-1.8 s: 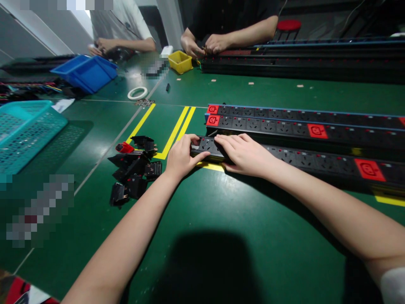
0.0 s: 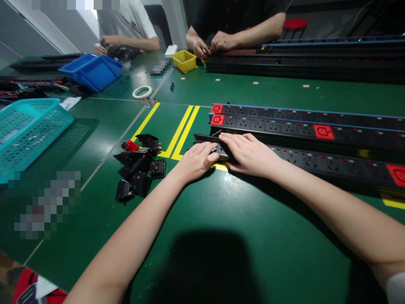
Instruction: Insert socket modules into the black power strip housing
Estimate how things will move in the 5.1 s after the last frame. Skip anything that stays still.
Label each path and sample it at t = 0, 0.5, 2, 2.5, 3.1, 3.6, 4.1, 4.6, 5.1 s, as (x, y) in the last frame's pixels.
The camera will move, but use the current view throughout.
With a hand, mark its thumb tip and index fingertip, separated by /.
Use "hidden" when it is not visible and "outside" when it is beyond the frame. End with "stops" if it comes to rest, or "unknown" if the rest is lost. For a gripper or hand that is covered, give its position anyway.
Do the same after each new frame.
black socket module: hidden hidden (164, 136) (187, 137) (188, 139) (184, 138) (185, 139) stops
left hand: (214, 159)/(216, 157) (182, 135)/(183, 133) (166, 136)/(165, 130) (180, 140)/(178, 126) (181, 138)/(183, 132) (184, 133)/(179, 123) (178, 131)/(184, 132) (181, 132)/(188, 132) (179, 129)/(187, 133)

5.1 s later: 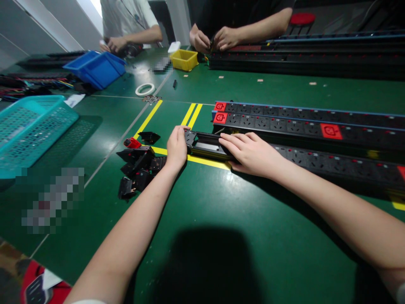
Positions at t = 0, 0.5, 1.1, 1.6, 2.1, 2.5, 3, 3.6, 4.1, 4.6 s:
black socket module: (189, 138) (192, 138) (192, 138) (193, 139) (193, 139) (200, 141) (210, 143) (213, 144) (213, 144) (225, 148)
left hand: (181, 127)/(190, 131) (186, 129)/(195, 132) (185, 127)/(195, 132) (188, 128)/(196, 131) (187, 129)/(195, 131) (195, 134)/(201, 135) (205, 139)/(204, 146) (219, 159)/(208, 137) (220, 160)/(211, 137) (216, 156)/(221, 145)

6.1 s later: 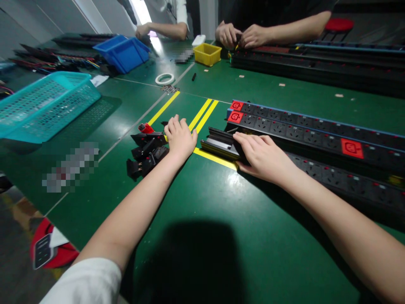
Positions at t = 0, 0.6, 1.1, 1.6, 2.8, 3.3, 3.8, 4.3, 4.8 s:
black socket module: (166, 126) (195, 123) (190, 127) (198, 135) (204, 134) (198, 123) (196, 126) stops
left hand: (194, 132)/(186, 120) (192, 130)/(198, 121) (187, 128)/(188, 117) (190, 122)/(193, 120) (200, 128)/(202, 133) (193, 116)/(191, 122) (201, 119)/(200, 117) (199, 128)/(195, 119) (195, 117)/(195, 114)

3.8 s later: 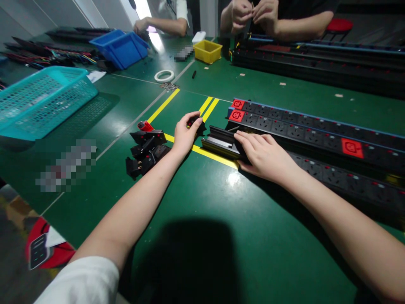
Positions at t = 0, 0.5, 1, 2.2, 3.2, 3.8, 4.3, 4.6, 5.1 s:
black socket module: (197, 124) (198, 127) (199, 126) (206, 132) (225, 141) (228, 142) (226, 141) (228, 144) (226, 137)
left hand: (202, 118)/(201, 115) (199, 127)/(195, 117) (196, 115)/(196, 112) (208, 123)/(211, 126) (229, 156)/(221, 136) (228, 157)/(222, 138) (227, 156)/(217, 141) (225, 156)/(222, 140) (217, 138)/(219, 132)
right hand: (239, 159)/(235, 136) (240, 159)/(235, 136) (239, 159)/(234, 136) (239, 159)/(234, 136) (240, 158)/(235, 136) (239, 158)/(235, 135) (240, 158)/(236, 136) (239, 159)/(236, 135) (238, 167)/(225, 141)

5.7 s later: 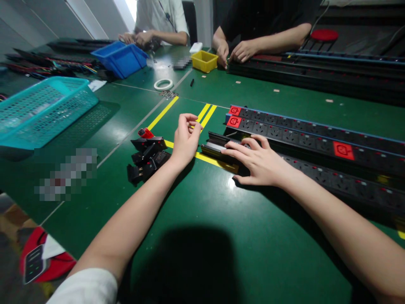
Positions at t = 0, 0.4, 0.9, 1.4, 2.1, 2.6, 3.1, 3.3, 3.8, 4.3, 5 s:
red socket module: (146, 133) (146, 133) (152, 130) (186, 127) (188, 126) (190, 128) (191, 129) (192, 130) (198, 133) (197, 139) (198, 134)
pile of black socket modules: (147, 159) (147, 159) (158, 155) (171, 152) (159, 149) stops
left hand: (199, 125)/(198, 121) (169, 146)/(157, 138) (171, 137)/(160, 134) (185, 144)/(187, 136) (206, 134)/(205, 124) (195, 133)/(193, 119) (194, 133)/(185, 115) (195, 134)/(189, 119) (197, 132)/(188, 122) (192, 134)/(190, 124) (201, 135)/(197, 130)
right hand: (234, 174)/(222, 152) (233, 171)/(230, 154) (236, 162)/(237, 159) stops

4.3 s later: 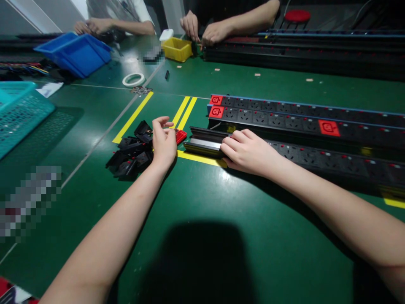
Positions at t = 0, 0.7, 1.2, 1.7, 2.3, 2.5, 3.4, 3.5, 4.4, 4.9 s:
red socket module: (180, 136) (179, 130) (182, 129) (177, 123) (176, 121) (173, 122) (181, 132) (182, 132) (208, 138) (219, 142)
left hand: (172, 131)/(169, 120) (183, 131)/(178, 126) (186, 135)/(179, 127) (182, 126)/(173, 118) (180, 123)/(169, 115) (173, 120)/(168, 112) (174, 121)/(183, 124) (176, 122)/(183, 125) (200, 139)/(201, 140) (203, 140)/(205, 142)
right hand: (226, 153)/(227, 152) (225, 154)/(226, 152) (226, 157)/(221, 145) (226, 157)/(219, 140) (226, 157)/(219, 141) (226, 157)/(220, 141) (226, 157)/(220, 141) (226, 157)/(220, 141) (226, 154)/(217, 131) (227, 154)/(216, 137)

